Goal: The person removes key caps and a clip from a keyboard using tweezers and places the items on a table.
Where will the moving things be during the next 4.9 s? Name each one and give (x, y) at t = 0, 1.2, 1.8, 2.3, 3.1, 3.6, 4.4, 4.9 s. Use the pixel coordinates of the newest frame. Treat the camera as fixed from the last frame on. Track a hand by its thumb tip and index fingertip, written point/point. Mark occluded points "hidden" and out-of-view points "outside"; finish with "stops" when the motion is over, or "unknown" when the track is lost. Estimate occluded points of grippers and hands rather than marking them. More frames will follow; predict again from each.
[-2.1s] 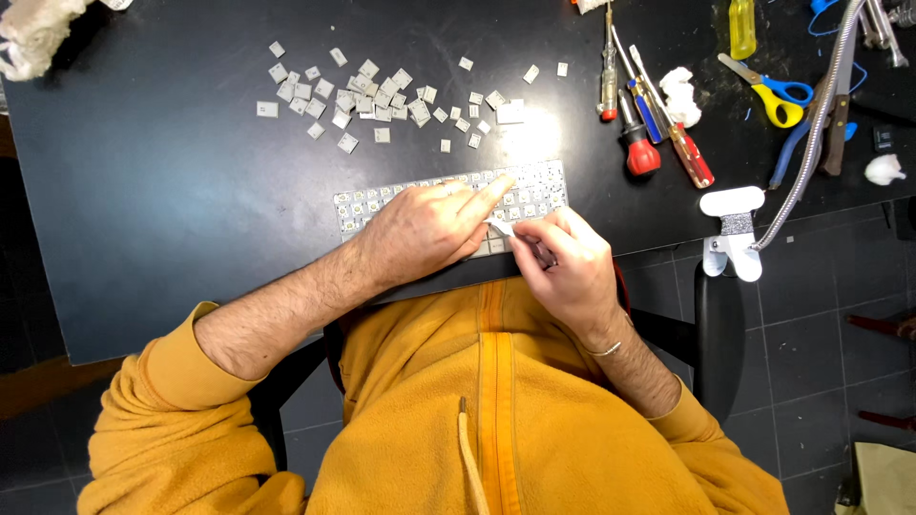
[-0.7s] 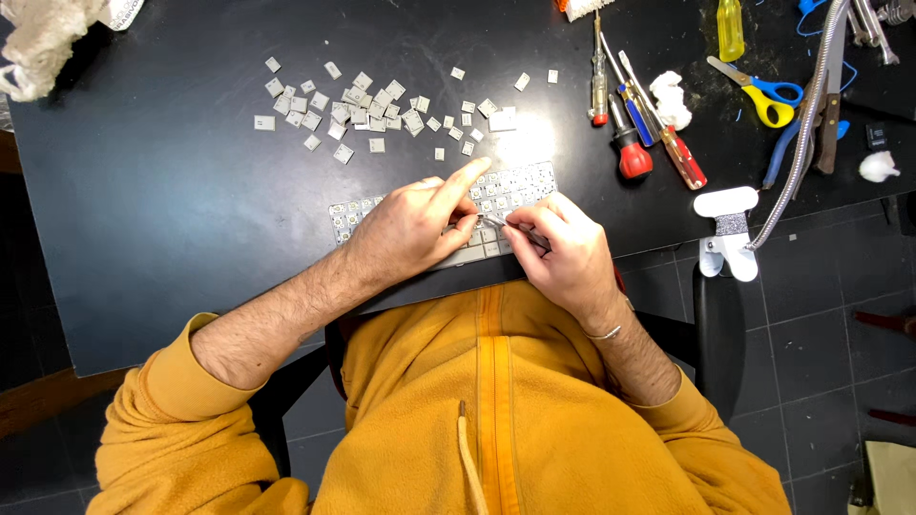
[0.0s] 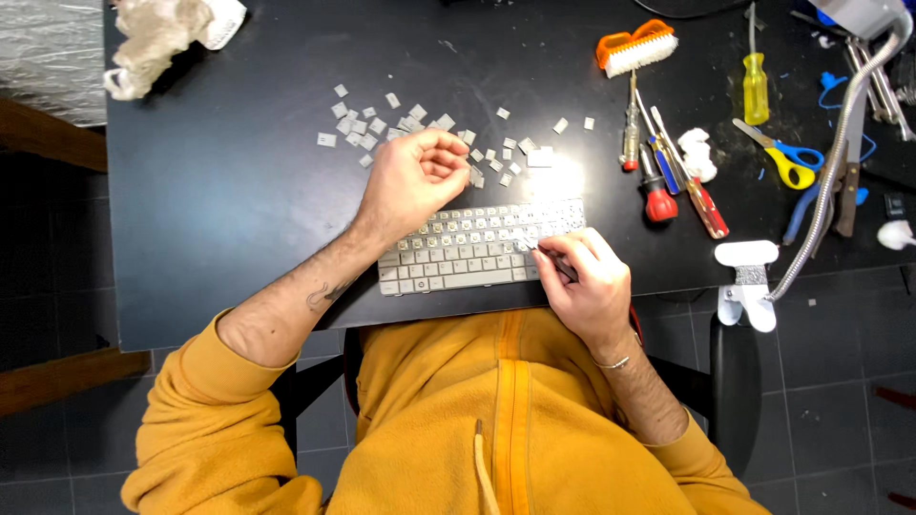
metal tweezers: (544, 250) (558, 263) (549, 261) (542, 269) (544, 267) (547, 264) (552, 261) (552, 247)
white laptop keyboard: (481, 248) (495, 244) stops
small white key cap: hidden hidden hidden hidden hidden hidden (535, 246) (470, 162)
left hand: (463, 174)/(464, 145) (506, 255)/(536, 207) (506, 255)/(534, 203) (509, 256)/(527, 205) (504, 255)/(524, 201) (500, 252)/(530, 224) (515, 257)/(534, 244) (463, 175)/(469, 144)
right hand: (536, 248)/(539, 244) (547, 257)/(553, 245) (541, 258)/(549, 245) (532, 264)/(540, 249) (538, 265)/(552, 246) (536, 260)/(545, 242) (537, 254)/(552, 241) (544, 249)/(560, 238)

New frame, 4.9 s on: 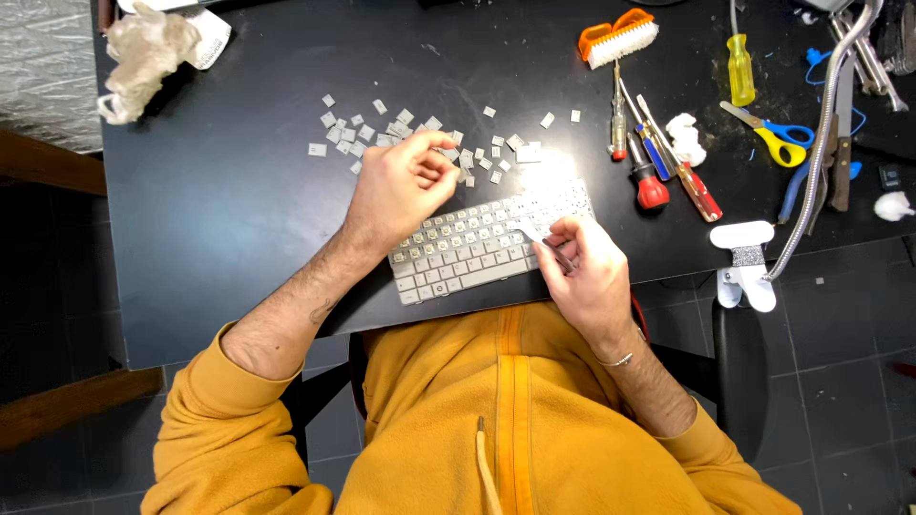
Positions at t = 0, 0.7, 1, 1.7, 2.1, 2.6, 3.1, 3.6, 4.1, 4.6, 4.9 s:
metal tweezers: (544, 242) (545, 247) (537, 252) (539, 260) (531, 258) (530, 264) (526, 264) (527, 259) (528, 251) stops
small white key cap: hidden hidden hidden hidden hidden hidden hidden (493, 248) (488, 223) (434, 142) hidden
left hand: (451, 176)/(454, 145) (473, 193)/(481, 160) (494, 254)/(519, 196) (494, 251)/(520, 195) (495, 254)/(517, 190) (492, 249)/(520, 194) (493, 254)/(517, 195) (491, 256)/(509, 187) (481, 232)/(497, 172) (431, 151)/(430, 139) (434, 155)/(441, 140)
right hand: (537, 245)/(551, 232) (542, 248)/(560, 231) (541, 254)/(557, 239) (533, 257)/(548, 243) (527, 257)/(543, 243) (522, 263)/(530, 251) (521, 265)/(535, 253) (524, 258)/(538, 248) (528, 252)/(544, 245) (525, 257)/(534, 236) (525, 255)/(530, 241)

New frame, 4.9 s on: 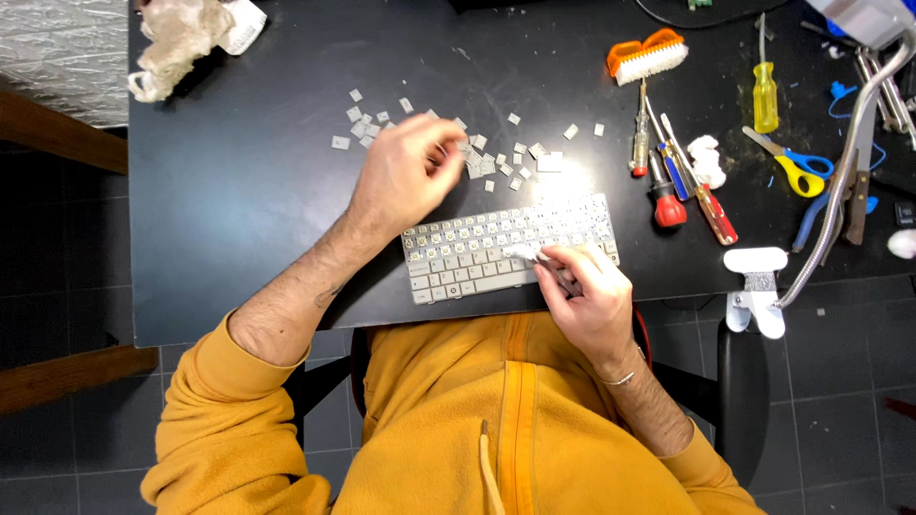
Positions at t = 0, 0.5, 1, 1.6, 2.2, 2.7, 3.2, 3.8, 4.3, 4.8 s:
metal tweezers: (541, 259) (551, 260) (545, 266) (535, 268) (525, 274) (528, 279) (530, 274) (525, 268) stops
left hand: (456, 156)/(464, 142) (497, 260)/(493, 253) (486, 277)/(494, 250) (491, 275)/(496, 249) (495, 266)/(492, 249) (495, 265)/(488, 257) (497, 263)/(482, 256) (490, 268)/(488, 251) (492, 267)/(490, 252) (487, 260)/(486, 249)
right hand: (537, 262)/(544, 249) (544, 260)/(548, 251) (539, 265)/(546, 252) (532, 268)/(545, 243) (520, 272)/(535, 252) (519, 273)/(529, 257) (529, 274)/(549, 250) (521, 268)/(533, 247) stops

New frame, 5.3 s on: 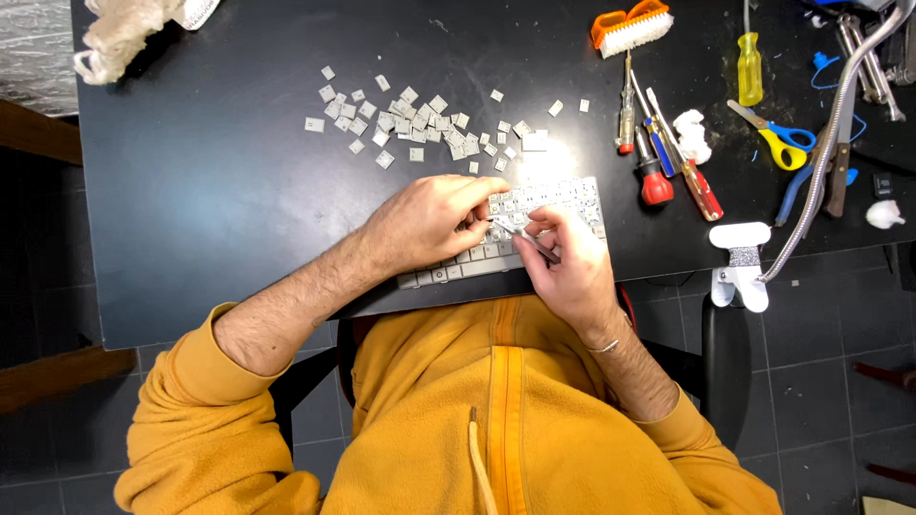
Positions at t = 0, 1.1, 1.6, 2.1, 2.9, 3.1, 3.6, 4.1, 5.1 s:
metal tweezers: (527, 237) (561, 221) (556, 246) (546, 253) (531, 254) (532, 255) (537, 254) (537, 252) (512, 315)
white laptop keyboard: (498, 233) (525, 227) stops
small white key cap: hidden hidden hidden hidden hidden hidden hidden (498, 240) (445, 153)
left hand: (482, 226)/(503, 196) (445, 153)/(456, 129) (501, 244)/(505, 225) (499, 249)/(498, 233) (503, 244)/(489, 234) (505, 242)/(485, 237) (508, 243)/(490, 239) (495, 249)/(491, 235) (459, 167)/(462, 172)
right hand: (518, 238)/(530, 218) (559, 224)/(569, 196) (547, 243)/(559, 215) (538, 251)/(549, 220) (527, 254)/(535, 227) (528, 254)/(530, 232) (530, 255)/(536, 226) (531, 252)/(547, 229) (532, 326)/(550, 318)

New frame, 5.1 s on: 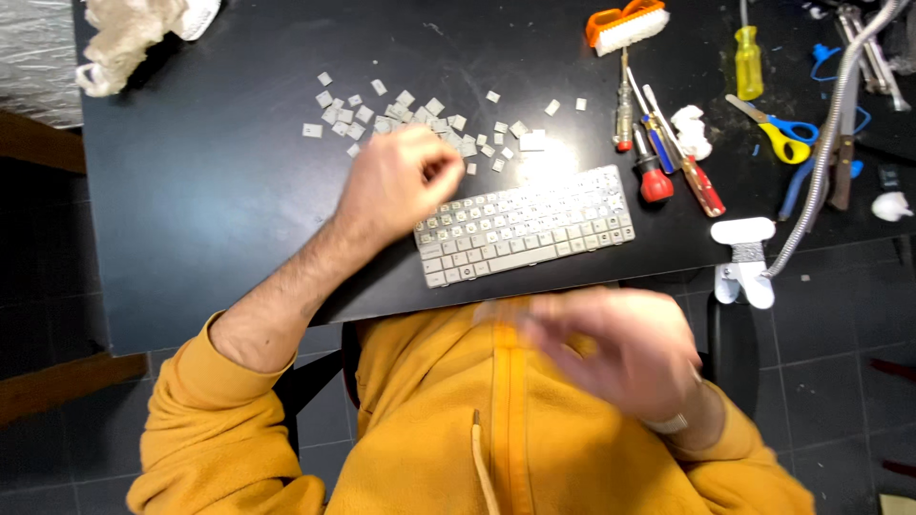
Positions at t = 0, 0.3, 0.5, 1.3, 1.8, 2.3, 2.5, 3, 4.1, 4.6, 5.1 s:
metal tweezers: (512, 316) (504, 331) (498, 341) (468, 394) (543, 254) (522, 253) (522, 252) (523, 255) (517, 257) (508, 257) (507, 258)
small white key cap: (444, 154) (426, 125) (424, 128) hidden hidden hidden hidden hidden hidden hidden hidden
left hand: (458, 168)/(461, 173) (417, 124)/(415, 139) (413, 126)/(412, 135) (448, 130)/(435, 119) (482, 255)/(480, 236) (483, 254)/(482, 237) (483, 255)/(483, 236) (482, 256)/(480, 237) (482, 256)/(481, 235) (486, 249)/(469, 241) (491, 246)/(473, 242)
right hand: (532, 326)/(550, 318) (538, 452)/(534, 437) (527, 451)/(529, 443) (485, 370)/(497, 385) (537, 258)/(565, 269) (523, 254)/(543, 271) (521, 250)/(541, 269) (520, 251)/(544, 260) (512, 254)/(533, 263) (509, 258)/(525, 270) (511, 257)/(526, 269)

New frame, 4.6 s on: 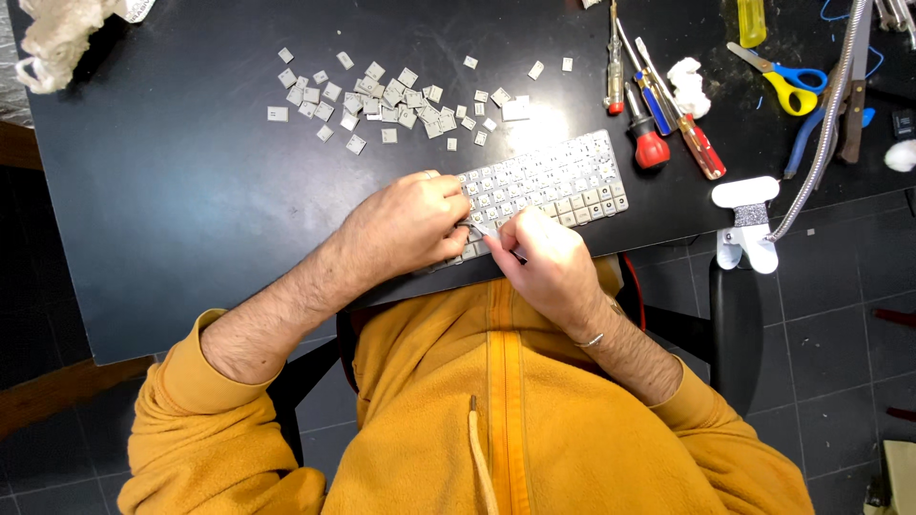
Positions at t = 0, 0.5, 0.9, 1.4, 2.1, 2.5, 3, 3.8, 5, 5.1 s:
metal tweezers: (492, 236) (491, 238) (496, 234) (484, 227) (499, 223) (495, 227) (495, 226) (521, 217) (500, 237) (498, 237)
small white plastic clip: hidden hidden hidden (462, 220) (466, 210) (461, 211) (399, 111) hidden hidden hidden
left hand: (469, 229)/(451, 222) (474, 226)/(454, 222) (466, 228)/(453, 222) (464, 231)/(454, 222) (461, 217)/(459, 215) (456, 215)/(458, 217) (396, 118)/(397, 127) (465, 229)/(457, 212) stops
right hand: (494, 237)/(511, 249) (496, 236)/(511, 248) (494, 235)/(520, 243) (492, 229)/(512, 242) (491, 222)/(517, 231) (491, 222)/(516, 234) (488, 224)/(514, 231) (509, 212)/(532, 224) (492, 233)/(511, 232) (491, 233)/(510, 232)

